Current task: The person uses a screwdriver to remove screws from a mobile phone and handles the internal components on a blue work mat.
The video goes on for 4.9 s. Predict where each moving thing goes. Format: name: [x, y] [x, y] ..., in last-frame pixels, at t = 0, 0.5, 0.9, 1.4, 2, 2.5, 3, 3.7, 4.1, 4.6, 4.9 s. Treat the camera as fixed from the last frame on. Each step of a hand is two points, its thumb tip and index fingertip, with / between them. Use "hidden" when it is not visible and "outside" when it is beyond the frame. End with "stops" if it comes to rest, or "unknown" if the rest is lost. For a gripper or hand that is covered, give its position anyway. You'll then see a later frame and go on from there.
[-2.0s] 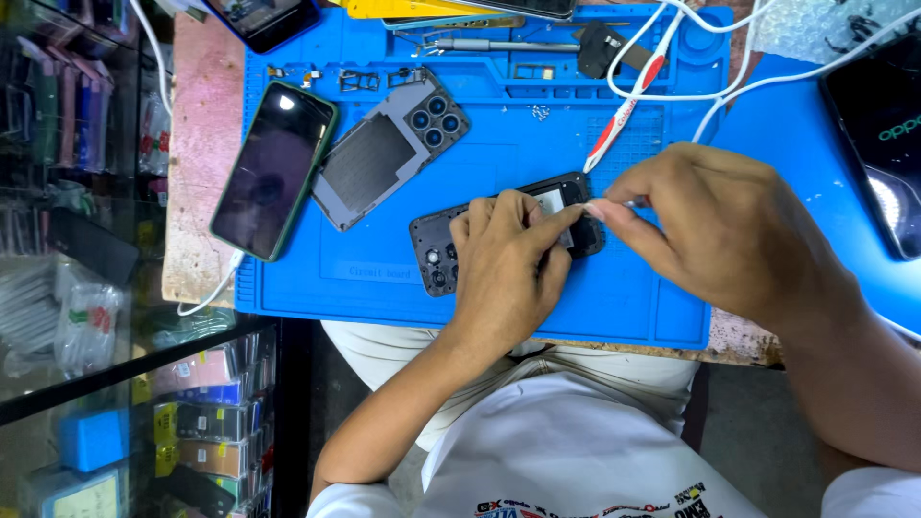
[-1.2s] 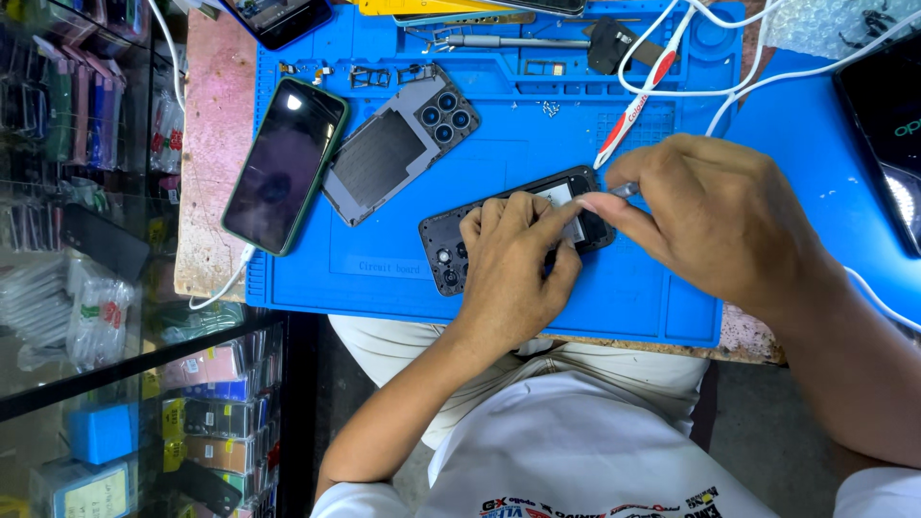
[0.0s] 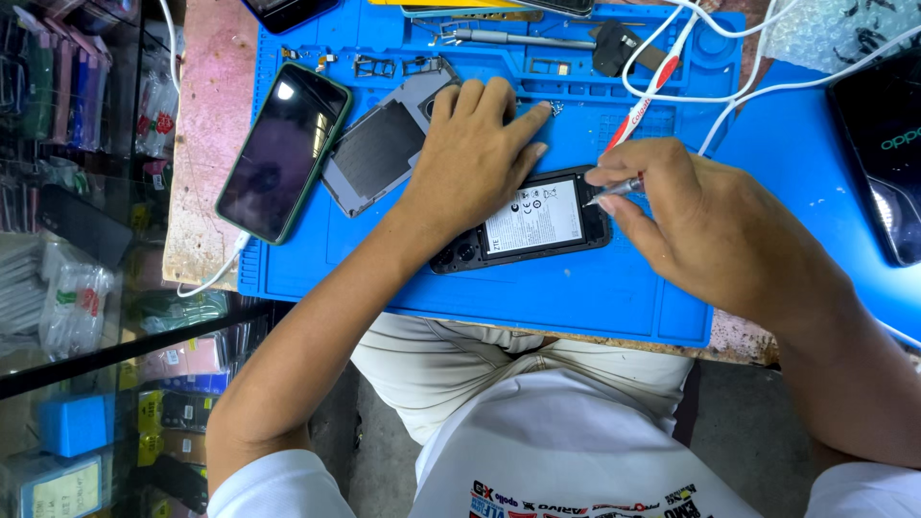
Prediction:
silver precision screwdriver with red cap: [626, 187] [624, 177] [626, 190] [609, 206] [672, 173] [669, 177] [690, 182] [638, 189] [623, 190] [643, 166] [643, 167]
opened black phone with exposed battery: [521, 222] [521, 222] [521, 222] [521, 222] [521, 222] [521, 222] [521, 222] [510, 209] [514, 205] [513, 195] [513, 195]
left hand: [539, 148]/[542, 108] [532, 108]/[532, 100] [530, 158]/[514, 153] [530, 259]/[515, 244] [532, 175]/[551, 188] [523, 174]/[540, 188] [556, 197]/[561, 195] [570, 245]/[591, 205] [545, 220]/[560, 168] [516, 131]/[538, 99] [523, 120]/[539, 91]
right hand: [605, 208]/[628, 166] [594, 192]/[625, 147] [593, 203]/[624, 164] [595, 226]/[614, 180] [631, 178]/[705, 147] [642, 188]/[724, 153] [641, 187]/[694, 153] [609, 205]/[640, 177] [617, 209]/[618, 161] [621, 189]/[627, 114] [622, 194]/[642, 123]

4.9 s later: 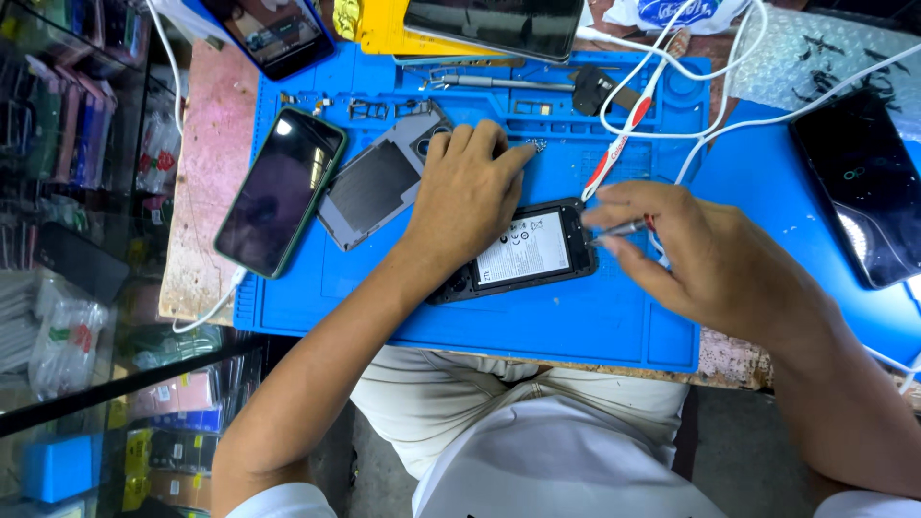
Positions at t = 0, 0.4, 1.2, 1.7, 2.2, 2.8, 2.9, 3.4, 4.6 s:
silver precision screwdriver with red cap: [629, 227] [634, 224] [640, 233] [623, 231] [622, 249] [663, 282] [660, 283] [644, 256] [586, 276]
left hand: [515, 177]/[529, 150] [518, 175]/[527, 150] [527, 183]/[514, 175] [551, 274]/[534, 261] [552, 266]/[554, 264] [542, 264]/[550, 271] [539, 260]/[547, 267] [558, 295]/[582, 266] [552, 314]/[573, 274]
right hand: [611, 251]/[625, 189] [606, 239]/[626, 190] [618, 251]/[645, 207] [596, 248]/[622, 207] [610, 254]/[642, 223] [654, 292]/[716, 275] [646, 296]/[708, 274] [620, 267]/[653, 233] [593, 295]/[588, 252]

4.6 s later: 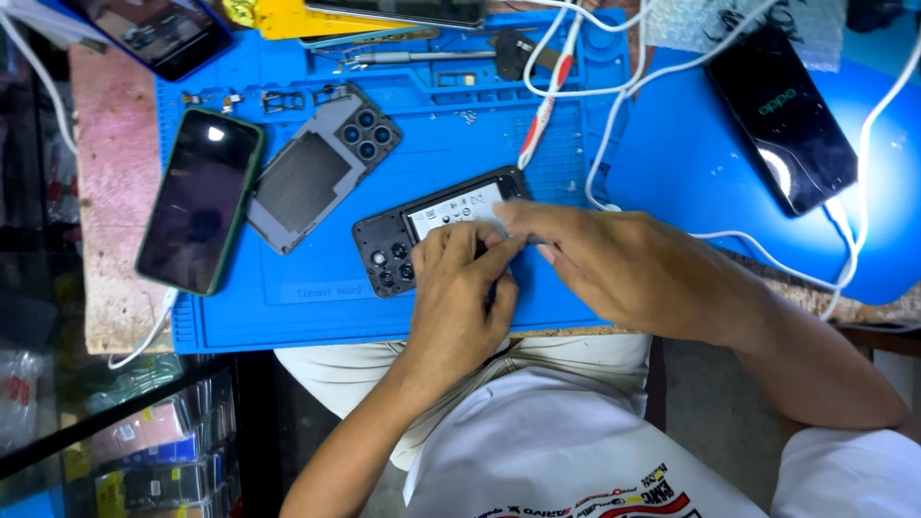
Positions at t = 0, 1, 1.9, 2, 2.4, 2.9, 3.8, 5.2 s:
silver precision screwdriver with red cap: [535, 239] hidden [544, 216] [537, 210] [520, 212] [533, 209] [551, 206] [592, 200]
opened black phone with exposed battery: [445, 230] [526, 231] [461, 202] [437, 198] [415, 207] [416, 206] [411, 190] [422, 215]
left hand: [506, 282]/[523, 238] [496, 130]/[487, 117] [460, 236]/[448, 230] [457, 233]/[442, 230] [459, 233]/[439, 221] stops
right hand: [545, 258]/[535, 212] [584, 271]/[573, 226] [543, 240]/[548, 201] [526, 229]/[539, 196] [504, 230]/[521, 196] [603, 244]/[589, 225] [545, 213]/[559, 208] [609, 221]/[576, 208]

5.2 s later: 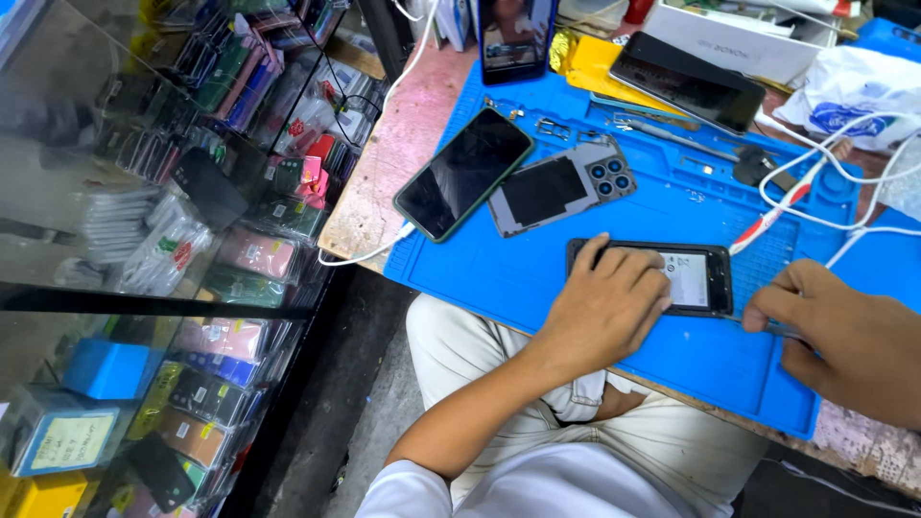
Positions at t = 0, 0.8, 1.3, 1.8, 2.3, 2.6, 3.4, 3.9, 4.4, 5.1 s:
silver precision screwdriver with red cap: [780, 329] [745, 222] [807, 347] [829, 325] [781, 300] [753, 297] [769, 292] [774, 288] [767, 287] [776, 278]
opened black phone with exposed battery: [651, 278] [654, 272] [654, 272] [654, 272] [636, 262] [644, 260] [638, 251] stops
left hand: [666, 306]/[662, 287] [637, 260]/[633, 249] [692, 290]/[701, 295] [704, 302]/[707, 293] [681, 318]/[713, 297] [677, 300]/[709, 260] [673, 190]/[675, 182] [675, 186]/[670, 183] [678, 168]/[672, 156] [669, 182]/[665, 177]
right hand: [793, 355]/[758, 330] [731, 218]/[750, 186] [809, 347]/[876, 360] [806, 329]/[870, 314] [752, 302]/[792, 285] [740, 315]/[749, 265] [747, 313]/[773, 263] [745, 299]/[786, 264] [748, 304]/[772, 268] [747, 286]/[780, 253]

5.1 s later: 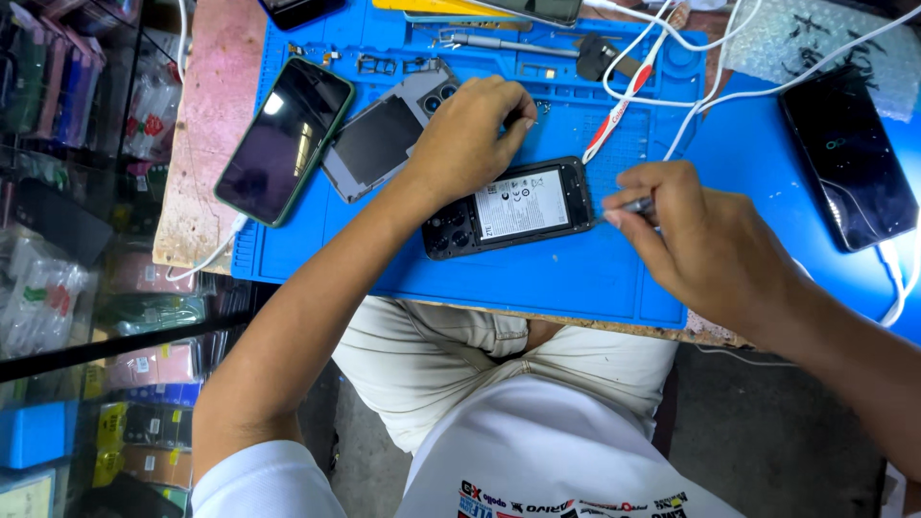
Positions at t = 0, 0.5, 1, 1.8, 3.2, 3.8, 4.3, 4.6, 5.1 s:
silver precision screwdriver with red cap: [636, 207] [621, 193] [567, 128] [647, 95] [615, 233] [604, 215] [600, 217] [591, 216] [601, 232]
opened black phone with exposed battery: [508, 209] [508, 209] [508, 209] [508, 209] [480, 219] stops
left hand: [526, 126]/[522, 121] [534, 140]/[525, 135] [528, 134]/[536, 134] [501, 246]/[494, 238] [536, 296]/[526, 280] stops
right hand: [612, 223]/[633, 180] [590, 206]/[622, 172] [535, 138]/[543, 122] [647, 46]/[641, 41] [610, 254]/[637, 224] [601, 236]/[633, 202] [601, 242]/[587, 206] [572, 233]/[587, 196] [601, 267]/[609, 224]

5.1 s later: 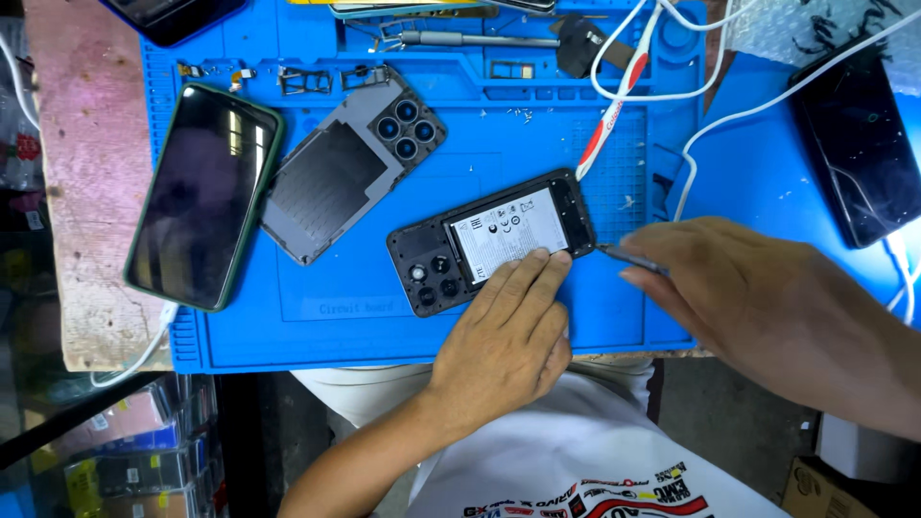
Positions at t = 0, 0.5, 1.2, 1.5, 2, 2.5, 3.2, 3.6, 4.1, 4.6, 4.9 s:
silver precision screwdriver with red cap: [642, 262] [640, 261] [647, 270] [656, 289] [691, 287] [700, 138] [627, 245] [623, 246] [613, 250] [517, 254] [493, 229]
opened black phone with exposed battery: [492, 242] [504, 245] [505, 250] [496, 240] [489, 261] [515, 281] [529, 312] [529, 312] [529, 312] [529, 312] [506, 300]
red and white toothbrush: [622, 92] [622, 92] [622, 92] [622, 92] [622, 92] [641, 124] [712, 167] stops
left hand: [559, 331]/[549, 310] [571, 344]/[563, 325] [566, 350]/[559, 333] [561, 337]/[551, 326] [447, 299]/[439, 289] [439, 300]/[433, 289] [425, 234]/[445, 222] [430, 230]/[450, 221] [437, 225]/[453, 217] [452, 266]/[457, 239] [449, 268]/[461, 231]
right hand: [644, 304]/[654, 253] [722, 345]/[686, 294] [650, 290]/[679, 296] [672, 358]/[657, 307] [652, 305]/[711, 264] [669, 140]/[729, 91] [588, 241]/[706, 204] [586, 242]/[699, 214] [581, 247]/[680, 222] [505, 279]/[523, 223] [481, 253]/[488, 207]

